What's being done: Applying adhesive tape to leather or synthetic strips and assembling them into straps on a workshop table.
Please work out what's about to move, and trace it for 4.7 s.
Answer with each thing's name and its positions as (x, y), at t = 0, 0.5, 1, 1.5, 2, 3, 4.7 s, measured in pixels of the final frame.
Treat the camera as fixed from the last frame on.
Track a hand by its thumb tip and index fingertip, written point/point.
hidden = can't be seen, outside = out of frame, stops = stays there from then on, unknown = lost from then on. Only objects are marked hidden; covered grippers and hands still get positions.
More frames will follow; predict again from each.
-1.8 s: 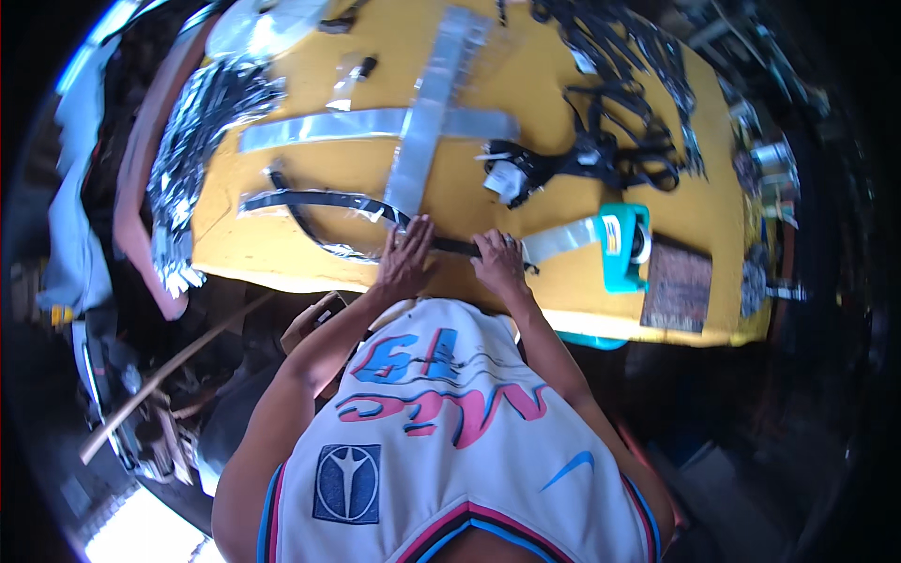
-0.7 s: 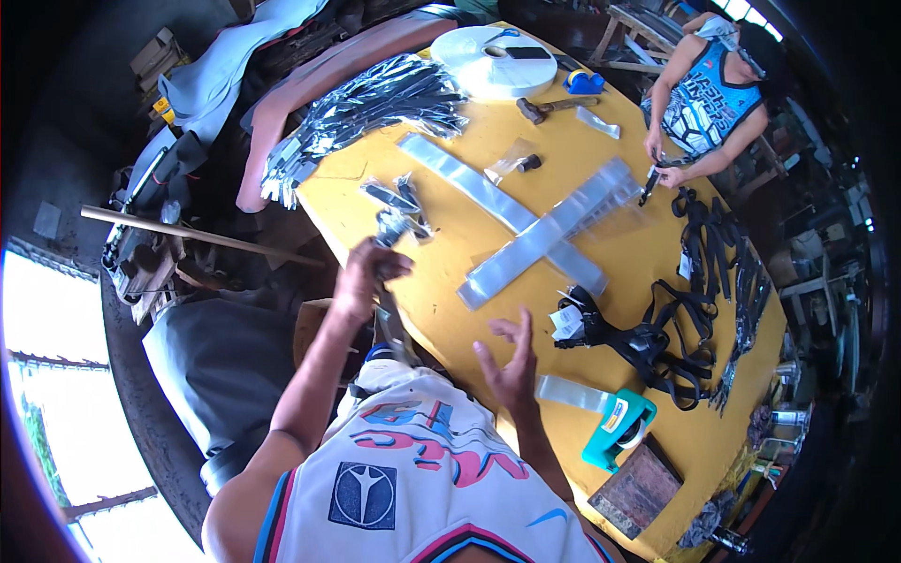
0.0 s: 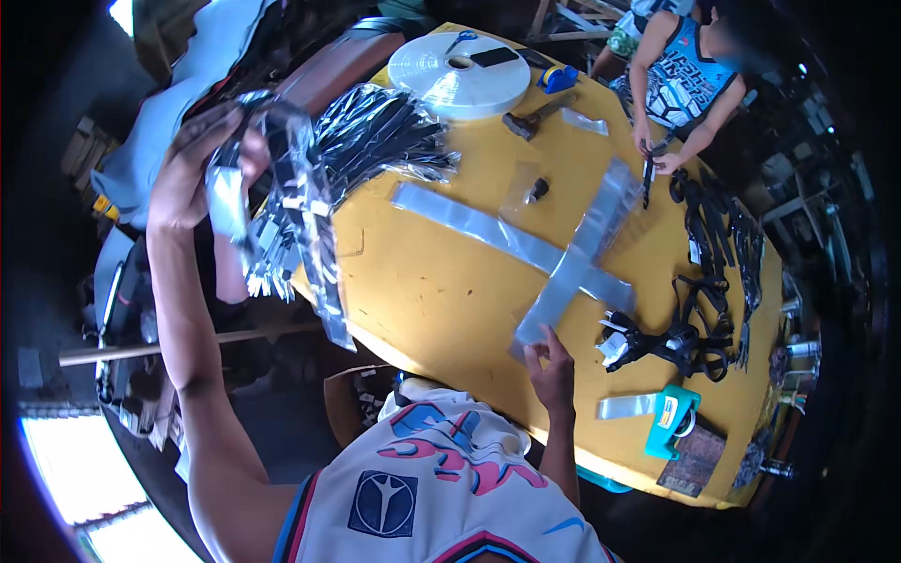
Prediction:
black strap in clear plastic wrap: (289, 155) (320, 182) (355, 221) (360, 225) (365, 225) (372, 205) (372, 205)
left hand: (228, 121)/(249, 116) (276, 166)/(286, 165) (317, 251)/(317, 257) (355, 237)/(332, 219) (360, 239)/(342, 221) (402, 254)/(386, 226) (498, 319)/(487, 293)
right hand: (532, 349)/(545, 327) (478, 338)/(486, 322) (469, 320)/(474, 307) (475, 324)/(481, 313) (475, 326)/(481, 313) (496, 330)/(501, 318) unknown

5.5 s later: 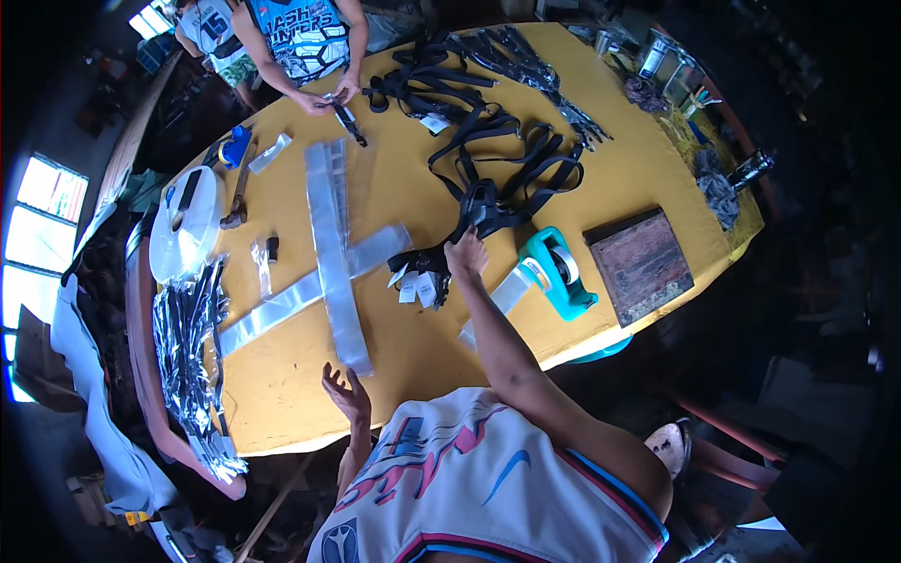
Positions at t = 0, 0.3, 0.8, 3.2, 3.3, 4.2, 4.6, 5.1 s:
black Y-shaped strap with tag: (472, 225) (457, 223) (411, 239) hidden (160, 245) (193, 397) (237, 465) (258, 428)
tangled black strap with white tag: (510, 183) (502, 189) (489, 219) (482, 201) (492, 192) (484, 204) stops
left hand: (349, 369)/(327, 362) (340, 340)/(342, 332) (392, 231)/(406, 241) unknown
right hand: (446, 241)/(465, 235) (430, 243)/(422, 232) (429, 324)/(426, 308) (446, 235)/(450, 217) (458, 230)/(464, 212) (356, 398)/(312, 356) (395, 441)/(373, 428) (409, 414)/(395, 401)

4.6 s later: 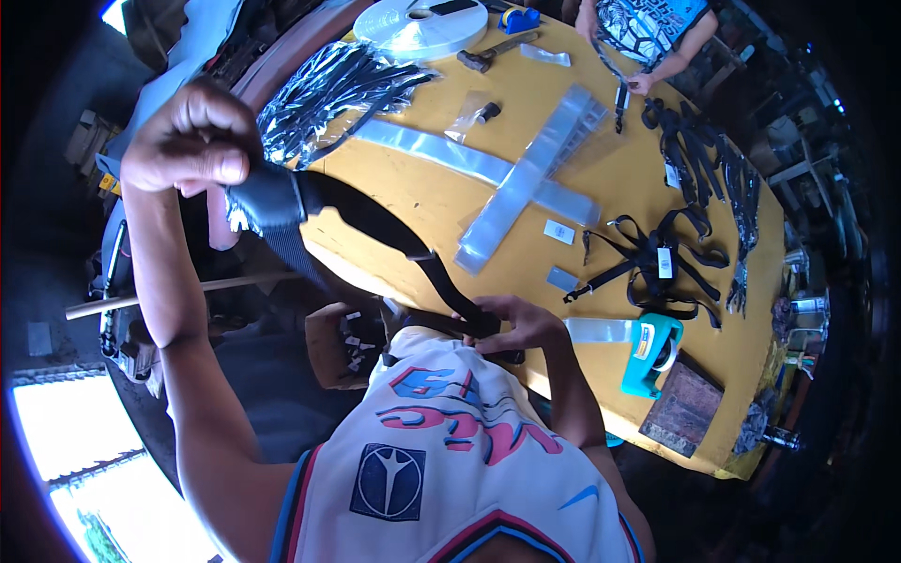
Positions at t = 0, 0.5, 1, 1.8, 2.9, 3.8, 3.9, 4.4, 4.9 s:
black Y-shaped strap with tag: (352, 232) (372, 228) (407, 245) (436, 238) (435, 234) (446, 229) (446, 233) (440, 231) (438, 233)
left hand: (232, 172)/(231, 172) (291, 172)/(267, 169) (362, 210)/(348, 205) (411, 245)/(422, 217) (412, 244)/(420, 217) (403, 244)/(410, 217) (404, 243)/(409, 214) stops
right hand: (477, 352)/(462, 323) (498, 341)/(493, 320) (515, 322)/(519, 318) (537, 326)/(563, 330) (556, 305)/(555, 309) (574, 291)/(569, 297) (567, 296)/(562, 305) (553, 306)/(547, 315) (556, 295)/(550, 297)

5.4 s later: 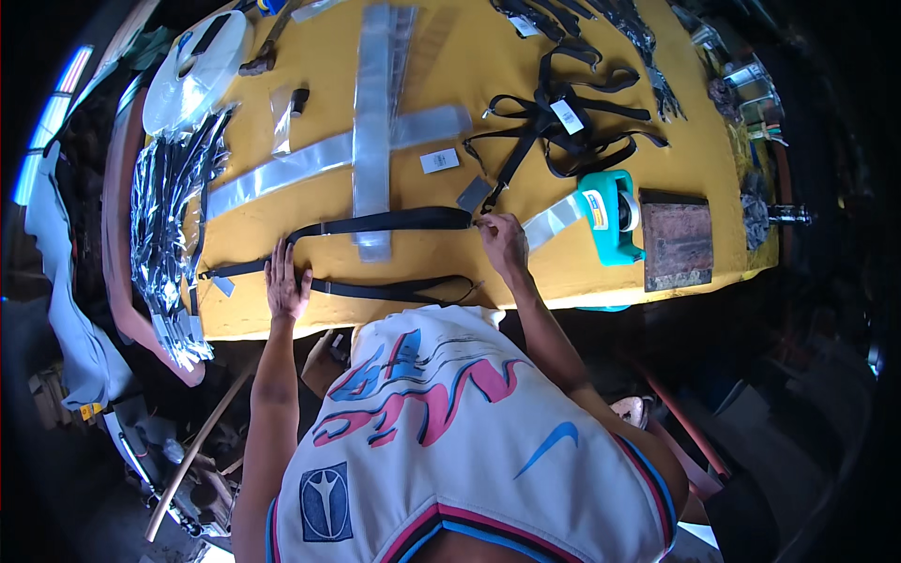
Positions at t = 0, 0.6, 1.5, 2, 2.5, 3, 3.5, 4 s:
black Y-shaped strap with tag: (331, 235) (305, 253) stops
long clear plastic sleeve: hidden (374, 124) (371, 107) (362, 138) (360, 217) (343, 254) (328, 258) (344, 245)
left hand: (309, 271)/(289, 245) (328, 261)/(299, 245) (366, 241)/(340, 220) (340, 193)/(368, 198) (338, 248)/(352, 248) (338, 248)/(349, 245) (335, 254)/(335, 247) (342, 248)/(340, 242)
right hand: (483, 226)/(485, 219) (429, 191)/(430, 182) (371, 164)/(375, 159) (371, 199)/(364, 188) (377, 224)/(375, 214) (344, 253)/(337, 233) (352, 254)/(342, 226) (362, 248)/(347, 216)

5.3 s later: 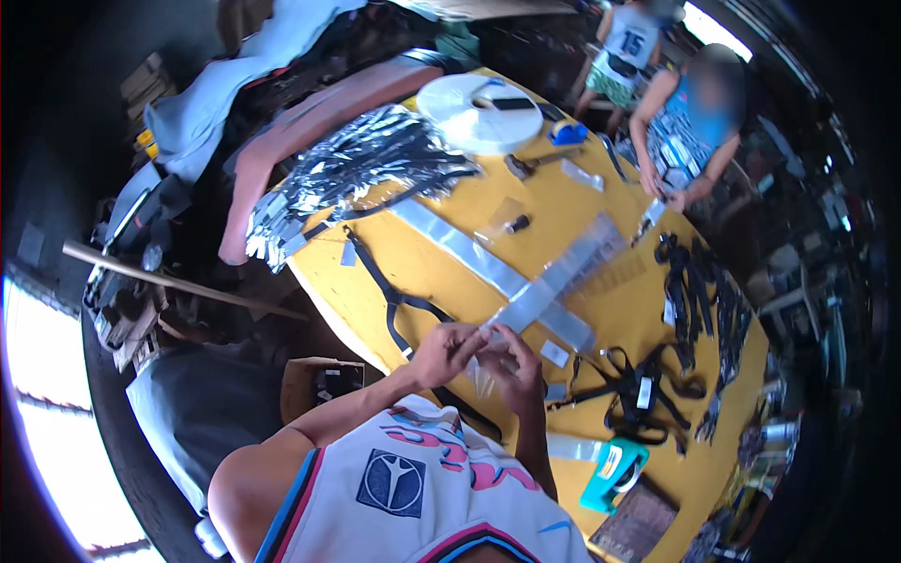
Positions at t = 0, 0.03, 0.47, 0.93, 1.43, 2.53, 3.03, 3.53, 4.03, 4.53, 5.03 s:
long clear plastic sleeve: (484, 349) (483, 349) (480, 340) (445, 319) (425, 305) (455, 310) (451, 309) (456, 315) (444, 315) (459, 310) (456, 316)
left hand: (485, 338)/(476, 348) (483, 336)/(472, 351) (463, 317)/(467, 321) (311, 208)/(323, 210) (238, 186)/(243, 183) (279, 186)/(284, 177) (269, 193)/(278, 196) (288, 207)/(296, 220) (277, 216)/(284, 227) (277, 197)/(283, 202) (291, 184)/(297, 193)
right hand: (484, 355)/(493, 325) (484, 353)/(492, 324) (484, 350)/(499, 314) (535, 383)/(544, 357) (559, 398)/(570, 378) (594, 386)/(604, 377) (582, 404)/(597, 401) (601, 397)/(606, 392) (573, 400)/(588, 392) (600, 375)/(604, 366) (588, 386)/(592, 384)

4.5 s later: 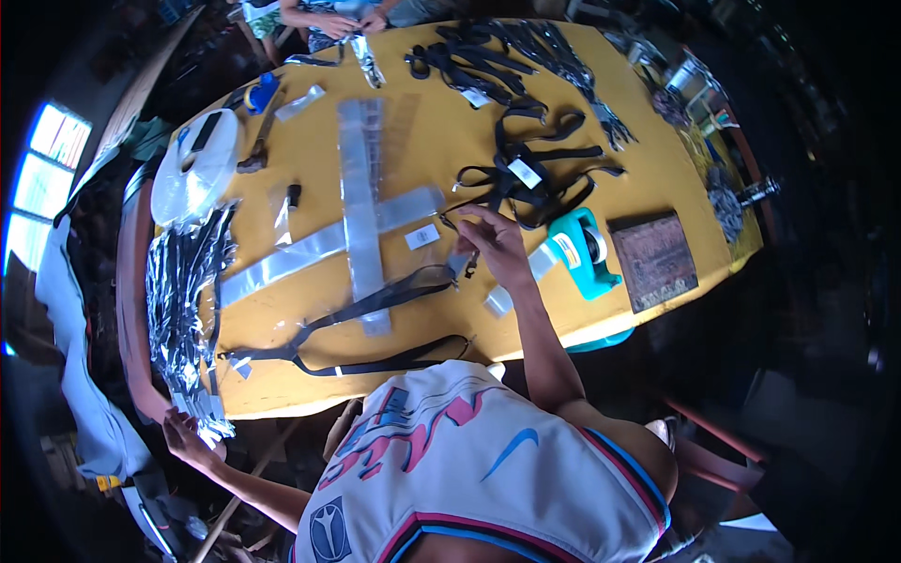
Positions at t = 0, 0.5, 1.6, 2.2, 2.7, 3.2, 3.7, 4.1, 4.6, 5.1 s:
long clear plastic sleeve: (313, 324) (316, 330) (313, 304) (322, 301) (325, 304) (340, 297) (348, 299) (351, 301) (328, 323) hidden
left hand: (166, 413)/(174, 407) (160, 398)/(170, 394) (322, 302)/(317, 293) (308, 297)/(313, 290) (323, 307)/(318, 300) (339, 307)/(340, 303) (341, 302)/(346, 306) (333, 306)/(338, 314) (313, 322)/(323, 321) (262, 348)/(271, 304)
right hand: (461, 225)/(458, 214) (469, 239)/(473, 232) (329, 312)/(310, 273) (332, 298)/(320, 262) (332, 294)/(321, 267) (344, 285)/(335, 262) (349, 290)/(360, 278) (374, 253)/(369, 229) (349, 335)/(332, 270) (541, 242)/(568, 224)

